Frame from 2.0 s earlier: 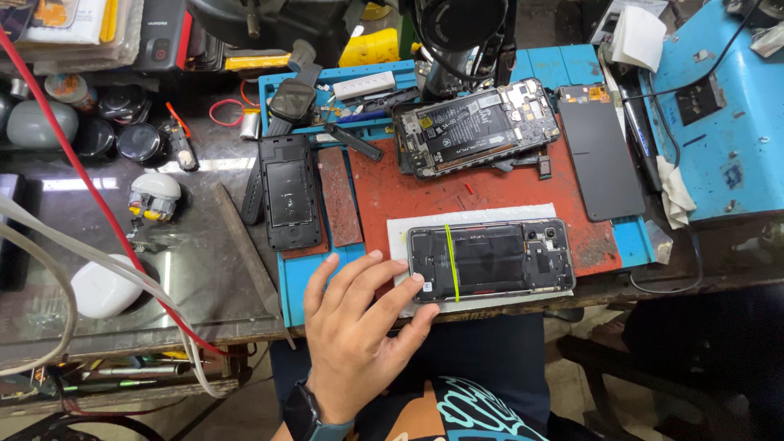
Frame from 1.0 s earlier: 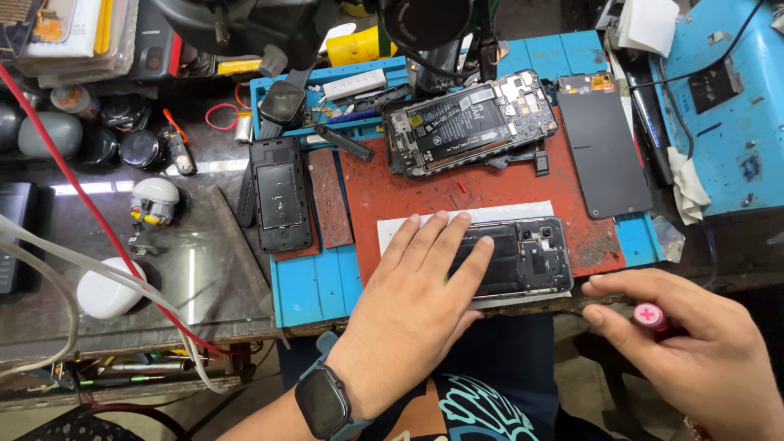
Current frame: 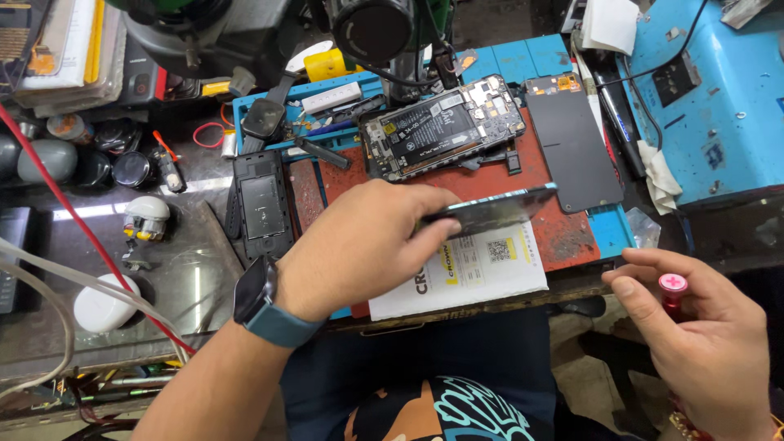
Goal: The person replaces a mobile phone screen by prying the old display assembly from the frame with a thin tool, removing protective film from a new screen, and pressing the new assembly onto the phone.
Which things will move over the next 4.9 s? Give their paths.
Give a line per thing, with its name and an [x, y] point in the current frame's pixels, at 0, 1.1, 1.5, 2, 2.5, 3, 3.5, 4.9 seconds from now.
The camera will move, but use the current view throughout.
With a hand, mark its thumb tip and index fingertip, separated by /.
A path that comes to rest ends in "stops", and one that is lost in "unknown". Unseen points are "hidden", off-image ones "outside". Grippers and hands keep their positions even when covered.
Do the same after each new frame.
smartphone with new Crown LCD screen: [480, 213] [435, 297] [432, 302] [433, 305] [429, 322] [408, 317] [403, 309] [405, 336]
yellow-green rubber band: hidden [431, 355] [433, 357] [438, 360] [437, 376] [431, 372] [430, 365] [435, 398]
red precision screwdriver: [673, 292] [528, 361] [526, 348] [529, 337] [530, 351] [542, 346] [521, 370] [501, 398]
left hand: [456, 233]/[458, 213] [390, 289]/[434, 270] [367, 279]/[436, 270] [354, 276]/[435, 267] [387, 302]/[438, 276] [361, 286]/[433, 269] [382, 289]/[422, 261] [415, 347]/[437, 327]
right hand: [623, 284]/[630, 256] [482, 371]/[492, 298] [486, 366]/[492, 295] [495, 357]/[490, 290] [496, 372]/[492, 308] [517, 363]/[503, 316] [509, 395]/[479, 343] [456, 437]/[461, 341]

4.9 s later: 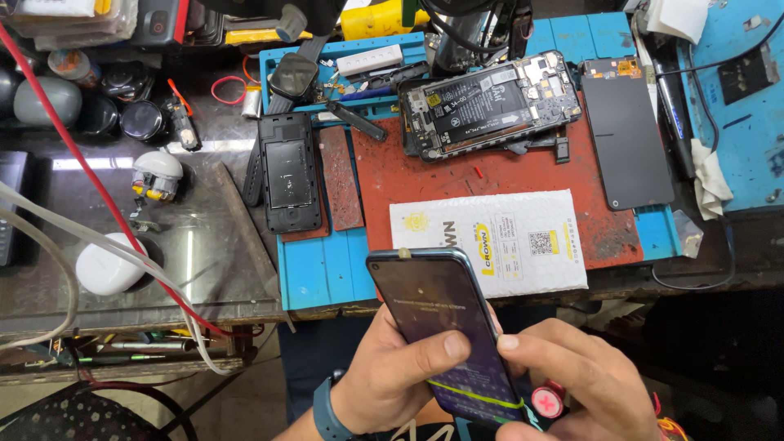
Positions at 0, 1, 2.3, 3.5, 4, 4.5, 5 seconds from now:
smartphone with new Crown LCD screen: [446, 328] [478, 329] [449, 306] [440, 293] [433, 303] [387, 286] [430, 320]
yellow-green rubber band: [475, 396] [526, 409] [482, 362] [481, 356] [466, 344] [589, 307] [645, 173]
red precision screwdriver: [549, 401] [559, 348] [574, 358] [521, 424] [585, 397] [646, 371] [720, 237]
left hand: [459, 341]/[480, 320] [436, 349]/[519, 280] [463, 308]/[479, 237] [471, 316]/[453, 235] [449, 304]/[458, 247] [401, 297]/[414, 221] [435, 318]/[467, 285]
right hand: [495, 437]/[506, 337] [532, 361]/[495, 348] [514, 351]/[510, 316] [497, 413]/[493, 391] [486, 407]/[525, 429] [595, 329]/[597, 313] [654, 222]/[678, 217]

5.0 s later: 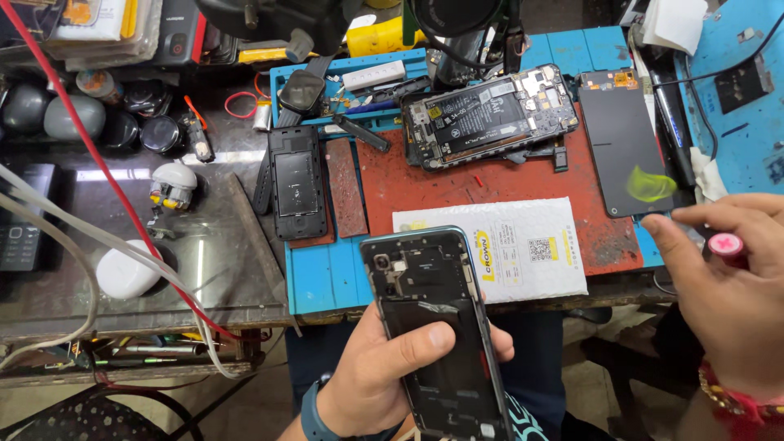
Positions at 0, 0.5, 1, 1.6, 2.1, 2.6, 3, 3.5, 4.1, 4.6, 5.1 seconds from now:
smartphone with new Crown LCD screen: [436, 328] [460, 335] [436, 331] [422, 337] [441, 340] [448, 343] [454, 347] [455, 348] [465, 350] [470, 353] [508, 386]
yellow-green rubber band: [650, 185] [686, 196] stops
red precision screwdriver: [728, 249] [673, 302] [637, 283] [605, 168] [606, 353] [592, 380] [583, 373] [594, 377] [606, 367] [591, 345] [633, 388]
SIM card tray: [561, 160] [561, 160] [561, 160] [563, 160] [522, 280] [509, 301] [514, 296] [514, 304] hidden hidden hidden
left hand: [441, 326]/[473, 294] [451, 342]/[483, 333] [439, 340]/[464, 310] [429, 334]/[447, 299] [447, 340]/[467, 305] [454, 347]/[481, 311] [462, 349]/[483, 315] [462, 356]/[489, 318] [460, 360]/[498, 330] [483, 375]/[489, 317] [464, 395]/[507, 350]
right hand: [661, 234]/[685, 228] [606, 270]/[625, 256] [579, 256]/[589, 242] [558, 168]/[574, 162] [546, 293]/[538, 271] [561, 343]/[528, 303] [555, 337]/[528, 300] [535, 314]/[534, 303] [532, 311]/[547, 302] [525, 340]/[538, 281] [554, 397]/[541, 352]

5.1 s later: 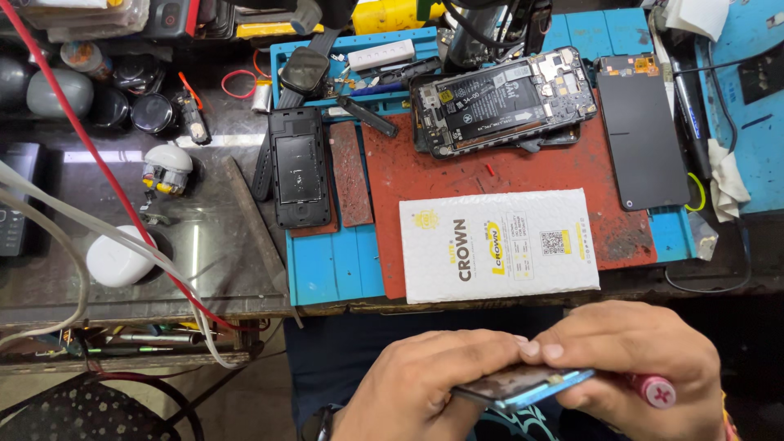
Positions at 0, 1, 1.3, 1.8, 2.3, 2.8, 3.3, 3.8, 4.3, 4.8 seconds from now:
smartphone with new Crown LCD screen: [521, 385] [483, 325] [495, 328] [539, 409] [515, 391] [504, 391] [501, 388] [506, 388] [511, 390] [494, 381]
red precision screwdriver: [652, 390] [629, 382] [645, 351] [641, 378] [657, 400] [670, 413] [641, 408] [633, 421] [618, 394] [602, 378]
left hand: [472, 393]/[521, 348] [504, 345]/[527, 294] [513, 381]/[522, 308] [524, 433]/[536, 355] [514, 429]/[518, 355] [513, 437]/[518, 355] [504, 420]/[517, 360] [496, 408]/[514, 359] [488, 395]/[505, 381] [497, 399]/[502, 387]
right hand: [568, 397]/[555, 350] [585, 389]/[535, 318] [577, 358]/[544, 308] [578, 407]/[555, 383] [561, 387]/[557, 360] [564, 373]/[562, 360] [554, 382]/[550, 357] [538, 374]/[548, 352] [533, 370]/[538, 327] [517, 363]/[521, 320]

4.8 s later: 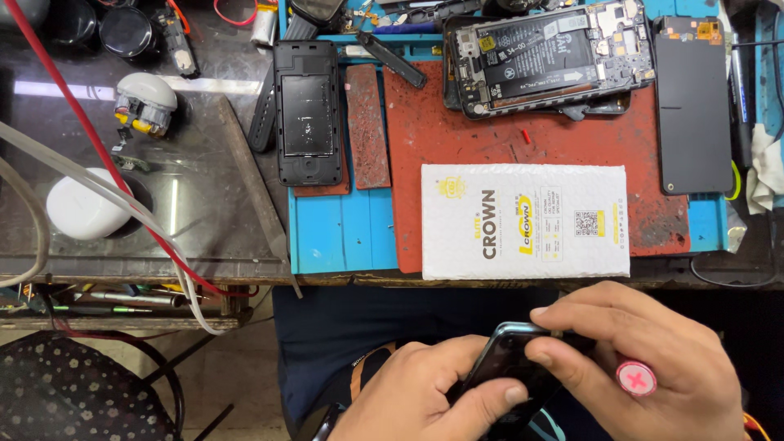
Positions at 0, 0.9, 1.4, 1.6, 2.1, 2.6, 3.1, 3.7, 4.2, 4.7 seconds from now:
smartphone with new Crown LCD screen: [508, 370] [511, 367] [496, 363] [498, 358] [495, 291] [511, 242] [541, 237] [543, 228] [553, 226] [554, 214]
red precision screwdriver: [633, 377] [646, 373] [625, 345] [655, 332] [684, 303] [687, 314] [671, 289] [653, 252] [673, 236] [704, 208]
left hand: [516, 392]/[514, 375] [513, 391]/[526, 348] [507, 382]/[520, 341] [506, 379]/[516, 338] [506, 315]/[502, 253] [548, 247]/[555, 195] [549, 243]/[563, 191] [549, 290]/[590, 177] [556, 283]/[612, 161] [565, 262]/[600, 136]
right hand: [535, 352]/[545, 307] [550, 368]/[548, 332] [548, 351]/[546, 310] [569, 339]/[565, 297] [612, 299]/[611, 256] [626, 298]/[629, 266] [611, 276]/[621, 241] [603, 239]/[606, 233] [624, 230]/[614, 233] [662, 204]/[663, 182]

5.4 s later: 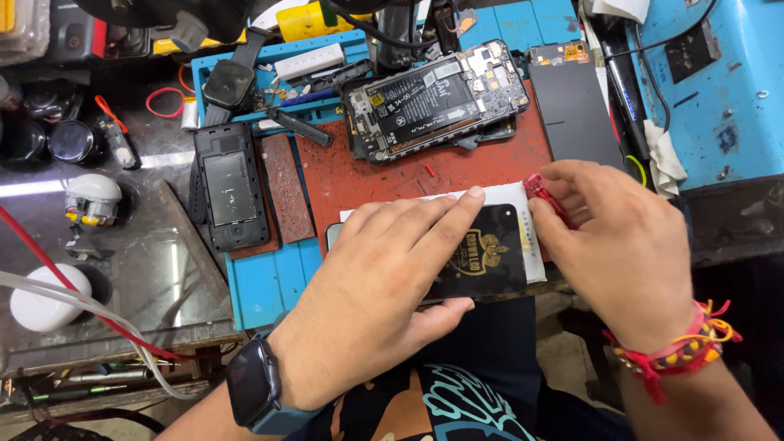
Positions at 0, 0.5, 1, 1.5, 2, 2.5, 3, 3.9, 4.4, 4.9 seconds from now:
smartphone with new Crown LCD screen: [456, 257] [450, 265] [445, 262] [438, 258] [408, 261] [408, 261] [408, 261] [408, 261] [442, 258] [442, 252]
red precision screwdriver: [549, 203] [567, 212] stops
thin black mesh strip: [554, 123] [554, 123] [549, 124] [538, 188] [523, 265] [505, 362] [500, 365] [536, 291] [524, 308] [545, 314]
left hand: [464, 312]/[475, 193] [452, 313]/[469, 213] [453, 313]/[467, 222] [463, 313]/[467, 240] [495, 370]/[507, 328] [480, 376]/[482, 354] [479, 380]/[483, 359] [453, 329]/[445, 220] [448, 312]/[447, 213] [454, 305]/[444, 200]
right hand: [537, 198]/[549, 172] [586, 146]/[595, 135] [558, 127]/[567, 123] [571, 133]/[585, 125] [522, 348]/[519, 355] [524, 353]/[519, 352] [509, 370]/[527, 347] [544, 294]/[554, 289] [533, 312]/[533, 300] [553, 317]/[553, 314]

